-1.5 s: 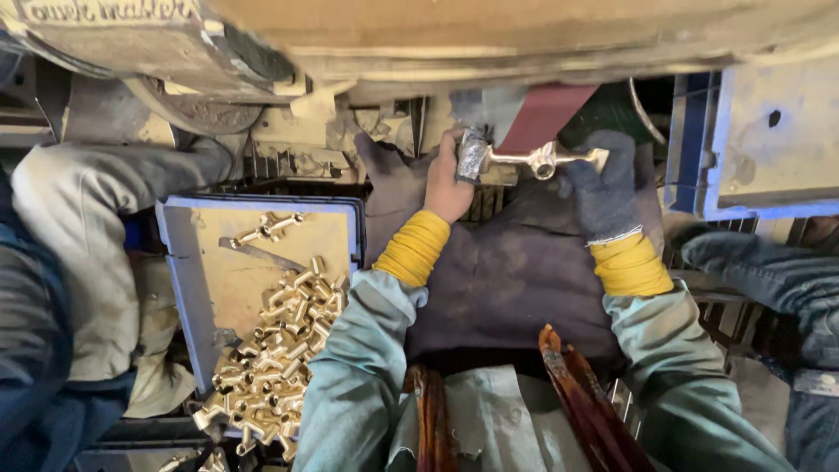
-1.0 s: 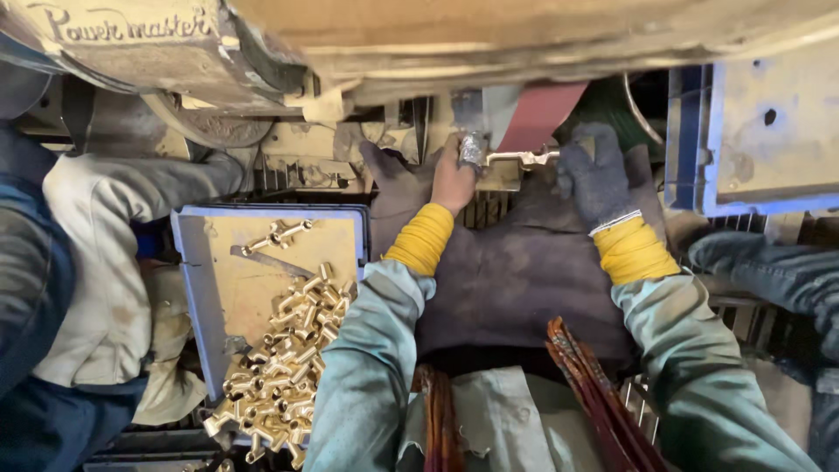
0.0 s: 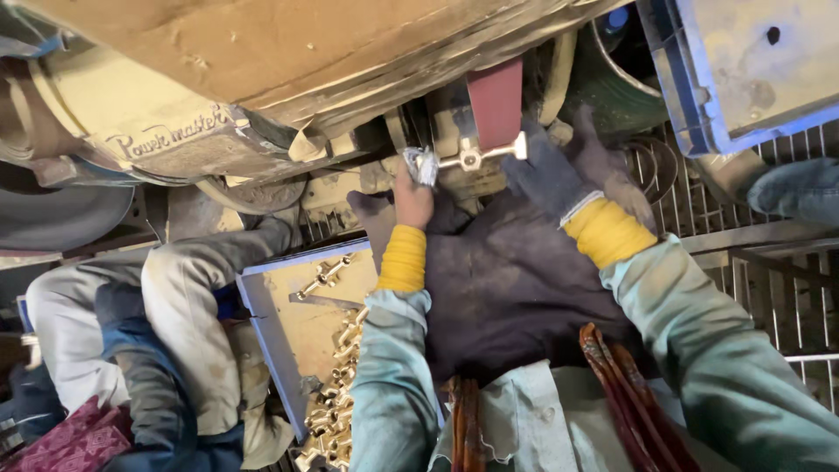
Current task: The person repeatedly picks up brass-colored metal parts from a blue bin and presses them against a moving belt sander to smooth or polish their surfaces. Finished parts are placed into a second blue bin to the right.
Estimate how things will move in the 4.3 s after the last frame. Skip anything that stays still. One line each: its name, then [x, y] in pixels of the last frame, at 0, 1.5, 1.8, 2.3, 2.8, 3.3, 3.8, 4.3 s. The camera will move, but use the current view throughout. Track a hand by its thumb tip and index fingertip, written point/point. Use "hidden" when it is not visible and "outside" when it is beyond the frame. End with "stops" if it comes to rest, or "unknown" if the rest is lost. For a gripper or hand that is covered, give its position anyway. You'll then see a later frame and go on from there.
brass faucet body with central hub: [469, 157] [470, 162] [471, 161] [471, 160] [548, 219] [541, 226] [537, 135] [544, 141]
left hand: [430, 170]/[422, 150] [425, 174]/[419, 157] [435, 171]/[427, 160] [429, 170]/[425, 158] [501, 271]/[482, 234] [495, 215]/[488, 187] [475, 154]/[474, 132] [486, 156]/[478, 137]
right hand: [507, 160]/[508, 128] [502, 155]/[500, 147] [505, 158]/[509, 138] [507, 159]/[507, 150] [558, 201]/[543, 184] [575, 251]/[566, 218] [566, 122]/[563, 117] [572, 121]/[567, 113]

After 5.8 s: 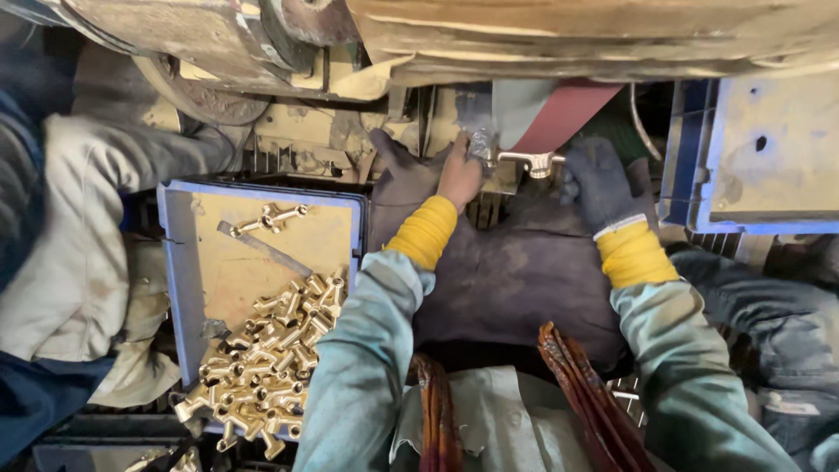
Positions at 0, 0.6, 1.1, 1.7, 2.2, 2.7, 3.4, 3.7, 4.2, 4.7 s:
brass faucet body with central hub: [540, 161] [528, 161] [473, 164] [463, 162] [459, 148] [467, 155] [468, 163] [466, 154] [499, 220] [534, 179]
left hand: [479, 153]/[479, 128] [468, 147]/[472, 133] [420, 157]/[425, 147] [424, 160]/[412, 136] [410, 138]/[415, 139] [420, 153]/[413, 129] [423, 156]/[415, 135] [423, 149]/[415, 130] [423, 187]/[450, 201] [458, 168]/[470, 144]
right hand: [571, 152]/[574, 153] [560, 143]/[558, 155] [522, 190]/[519, 159] [500, 173]/[525, 139] [498, 158]/[497, 152] [508, 173]/[524, 134] [505, 167]/[519, 141] [503, 164]/[511, 147] [538, 237]/[551, 220] [567, 187]/[569, 177]

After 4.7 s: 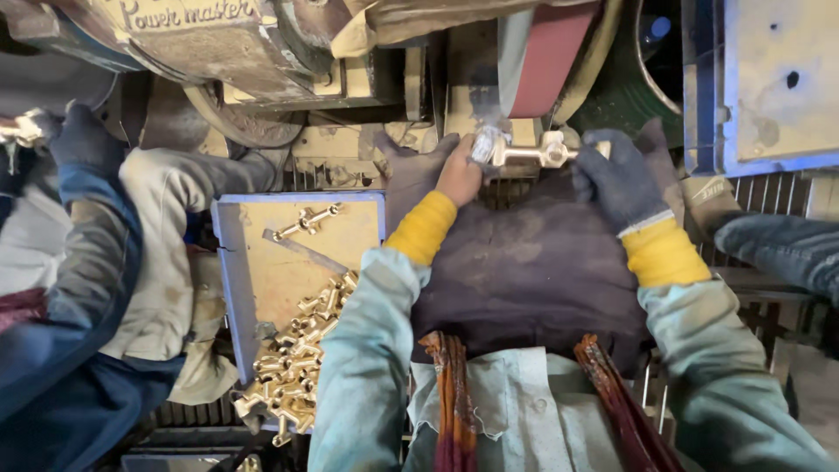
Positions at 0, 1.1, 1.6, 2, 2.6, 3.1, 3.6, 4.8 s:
brass faucet body with central hub: [553, 153] [561, 134] [559, 134] [552, 137] [542, 147] [530, 169] [476, 135] [481, 141]
left hand: [478, 155]/[487, 131] [502, 137]/[500, 119] [490, 146]/[489, 114] [491, 136]/[490, 113] [483, 142]/[486, 129] [473, 169]/[473, 146] [437, 135]/[434, 117] [439, 152]/[429, 126]
right hand: [586, 153]/[587, 144] [585, 112]/[586, 121] [586, 132]/[598, 113] [580, 122]/[583, 128] [571, 126]/[576, 129] [573, 178]/[578, 148] [516, 144]/[532, 113] [521, 152]/[542, 110]

